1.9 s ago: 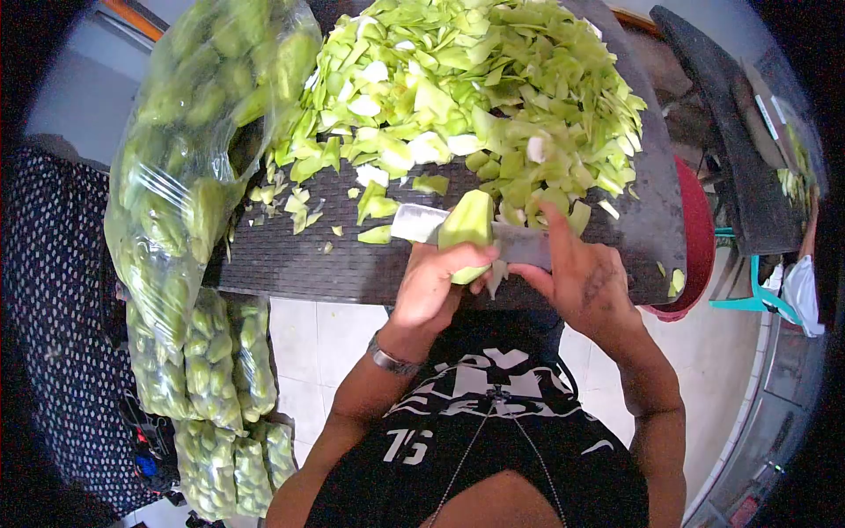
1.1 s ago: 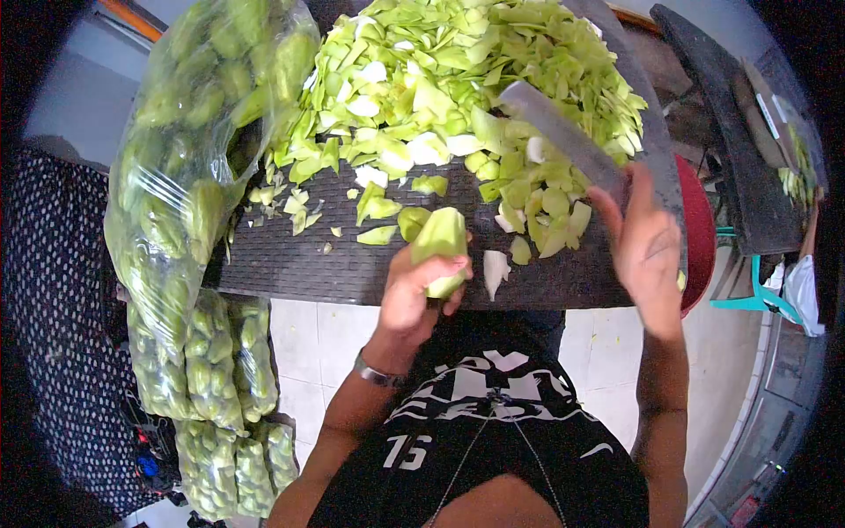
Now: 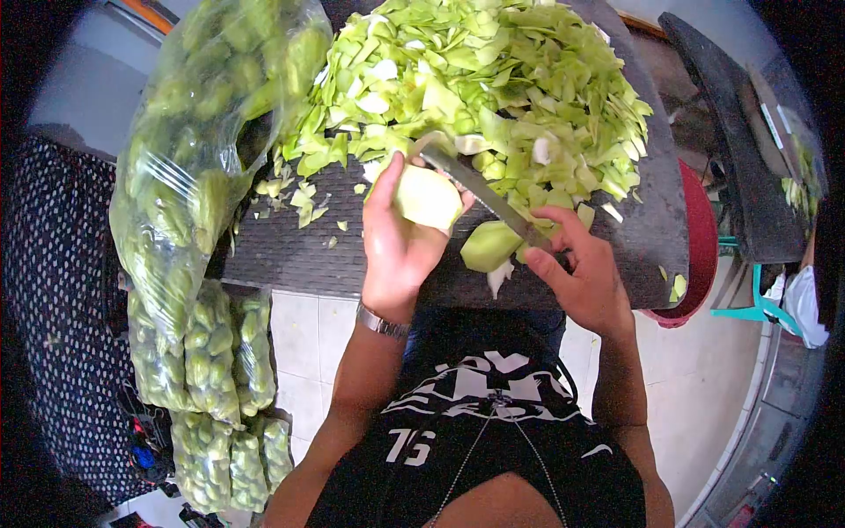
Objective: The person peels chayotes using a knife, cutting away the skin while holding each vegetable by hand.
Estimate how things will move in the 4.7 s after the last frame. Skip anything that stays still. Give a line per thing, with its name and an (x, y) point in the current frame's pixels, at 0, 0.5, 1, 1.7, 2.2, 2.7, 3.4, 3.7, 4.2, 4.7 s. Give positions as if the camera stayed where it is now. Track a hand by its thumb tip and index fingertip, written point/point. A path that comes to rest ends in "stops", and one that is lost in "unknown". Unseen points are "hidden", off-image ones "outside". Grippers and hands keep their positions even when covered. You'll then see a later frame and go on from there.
steel knife with black handle: (495, 203) (458, 239) (453, 242) (560, 194) (481, 226) (483, 233) (479, 237) (578, 219) (515, 218) (509, 222)
peeled chayote half: (426, 198) (464, 199) (458, 194) (448, 199) (430, 168) (437, 172) (429, 182) (390, 159) (440, 171) (443, 170)
left hand: (391, 158)/(421, 148) (423, 171)/(447, 173) (414, 164)/(436, 166) (408, 163)/(440, 163) (382, 140)/(428, 144) (389, 141)/(432, 148) (364, 150)/(415, 161) (337, 124)/(382, 128) (399, 127)/(447, 136) (400, 128)/(453, 137)
right hand: (529, 256)/(540, 211) (476, 278)/(511, 184) (478, 282)/(508, 191) (548, 214)/(545, 190) (532, 285)/(519, 241) (529, 288)/(519, 245) (517, 298)/(511, 253) (581, 270)/(576, 254) (546, 268)/(539, 216) (544, 269)/(534, 222)

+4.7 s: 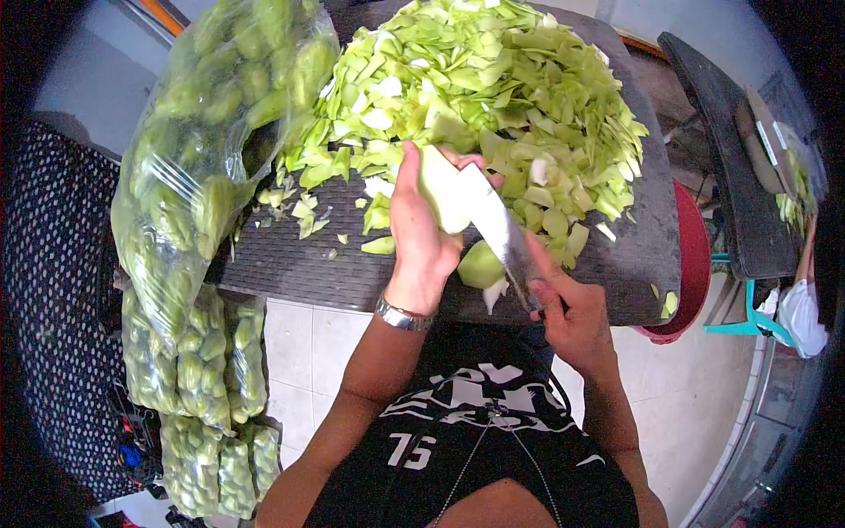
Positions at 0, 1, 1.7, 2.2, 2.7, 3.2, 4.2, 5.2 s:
steel knife with black handle: (506, 240) (506, 255) (537, 184) (533, 164) (568, 183) (564, 149) (493, 194) (488, 237)
peeled chayote half: (444, 189) (458, 183) (494, 226) (497, 234) (437, 138) hidden hidden hidden
peeled chayote half: (481, 265) (481, 265) (481, 265) (481, 265) (481, 265) (468, 243) (444, 204) (466, 213)
left hand: (405, 146)/(455, 157) (417, 157)/(468, 171) (467, 186)/(504, 196) (475, 191)/(505, 198) (439, 142)/(451, 138) (615, 202)/(612, 201) (424, 169)/(435, 166) (436, 181)/(454, 182)
right hand: (538, 286)/(530, 241) (535, 295)/(524, 256) (506, 255)/(559, 186) (517, 229)/(559, 188) (553, 218)/(581, 196) (567, 223)/(580, 200) (533, 268)/(524, 219) (524, 283)/(516, 245)

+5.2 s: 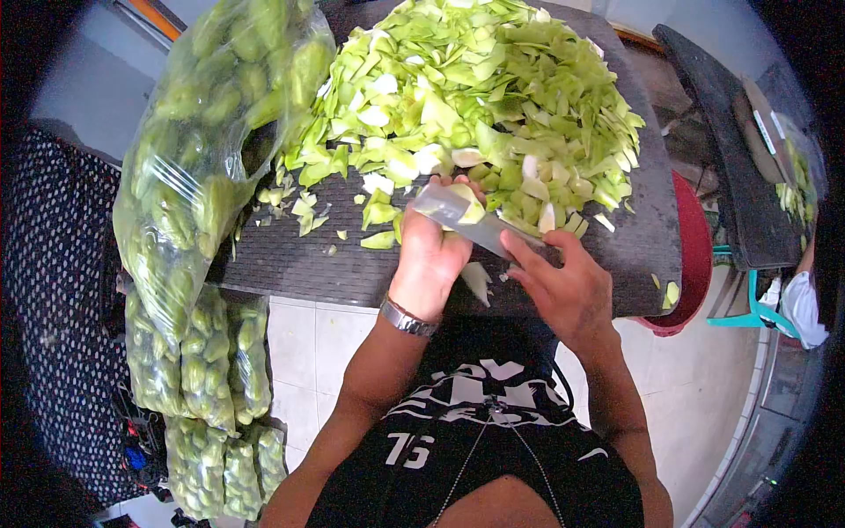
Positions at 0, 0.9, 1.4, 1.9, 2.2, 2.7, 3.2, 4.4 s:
steel knife with black handle: (485, 228) (504, 242) (500, 243) (503, 245) (507, 251) (485, 229) (475, 231) (567, 224)
peeled chayote half: (462, 203) (439, 195) (443, 194) (448, 194) (444, 188) (447, 187) (453, 193) (444, 194)
left hand: (433, 175)/(450, 175) (400, 151)/(445, 163) (406, 149)/(449, 163) (411, 151)/(464, 167) (409, 153)/(461, 162) (405, 160)/(449, 155) (407, 171)/(451, 162) (428, 159)/(447, 156)
right hand: (522, 274)/(513, 234) (533, 292)/(524, 234) (526, 289)/(521, 236) (526, 291)/(517, 242) (531, 292)/(523, 244) (554, 286)/(516, 245) (545, 289)/(501, 247) (570, 259)/(574, 229)

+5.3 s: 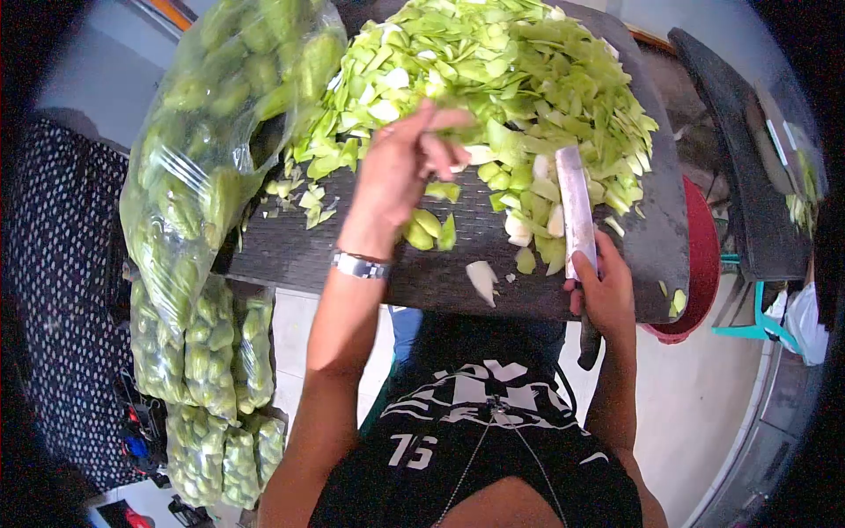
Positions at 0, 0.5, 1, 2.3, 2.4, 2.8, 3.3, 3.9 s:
whole green chayote: hidden hidden hidden hidden hidden hidden (284, 116) (383, 150)
left hand: (424, 99)/(466, 123) (286, 102)/(280, 108) (289, 112)/(282, 119) (286, 97)/(275, 107) (290, 102)/(279, 103) (295, 97)/(288, 103) (291, 88)/(297, 92) (369, 112)/(386, 117)

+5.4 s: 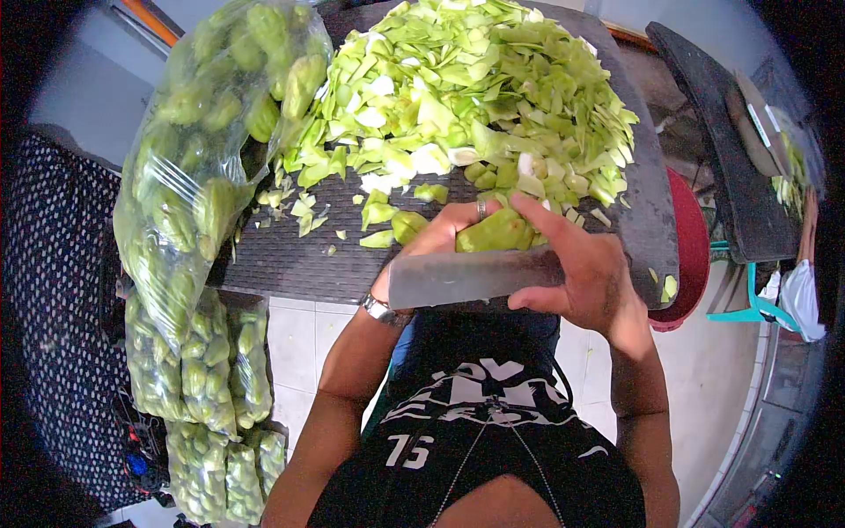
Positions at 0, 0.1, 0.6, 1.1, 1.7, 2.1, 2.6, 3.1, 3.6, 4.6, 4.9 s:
steel knife with black handle: (491, 275) (491, 278) (539, 159) (524, 169) (488, 249) (521, 215) (520, 197) (479, 254) (518, 183) (530, 165) (506, 187)
whole green chayote: (499, 234) (497, 242) (458, 215) (472, 204) (509, 215) (474, 230) (464, 235) (487, 242) (459, 222) (457, 234) (445, 230)
left hand: (500, 220)/(518, 222) (506, 279)/(517, 238) (434, 174)/(481, 191) (449, 204)/(480, 175) (514, 272)/(501, 180) (476, 273)/(477, 197) (474, 245)/(487, 214) (508, 278)/(491, 216) (485, 246)/(461, 185) (488, 271)/(450, 209) (423, 189)/(460, 189)
right hand: (506, 309)/(522, 200) (506, 306)/(518, 207) (574, 184)/(575, 186) (557, 191)/(562, 190) (511, 280)/(550, 244) (537, 233)/(566, 224) (544, 228)/(572, 231) (512, 272)/(545, 239) (539, 216)/(566, 224) (554, 203)/(581, 218) (535, 229)/(538, 208)

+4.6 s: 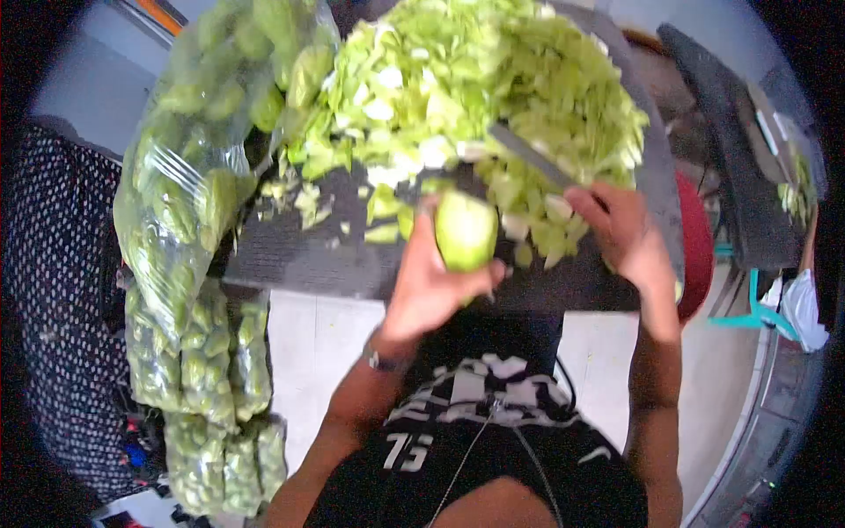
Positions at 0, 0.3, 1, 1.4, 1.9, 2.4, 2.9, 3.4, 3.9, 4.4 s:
steel knife with black handle: (541, 162) (516, 184) (565, 161) (487, 242) (478, 236) (481, 232) (477, 235) (527, 159) (469, 223) (554, 155)
whole green chayote: (466, 231) (454, 226) (496, 255) (487, 197) (490, 199) (504, 202) (494, 203) (488, 229) (494, 209) (478, 226)
left hand: (496, 269)/(459, 204) (432, 183)/(469, 184) (492, 226)/(522, 214) (458, 172)/(495, 171) (462, 172)/(502, 172) (462, 195)/(491, 182) (466, 189)/(481, 172) (465, 203)/(485, 191) (459, 194)/(480, 181) (450, 194)/(480, 189)
right hand: (565, 202)/(590, 218) (545, 228)/(548, 206) (536, 215)/(539, 202) (515, 288)/(529, 196) (516, 282)/(515, 213) (528, 278)/(516, 229) (524, 282)/(514, 237) (570, 207)/(565, 183) (517, 275)/(511, 229) (591, 201)/(586, 179)

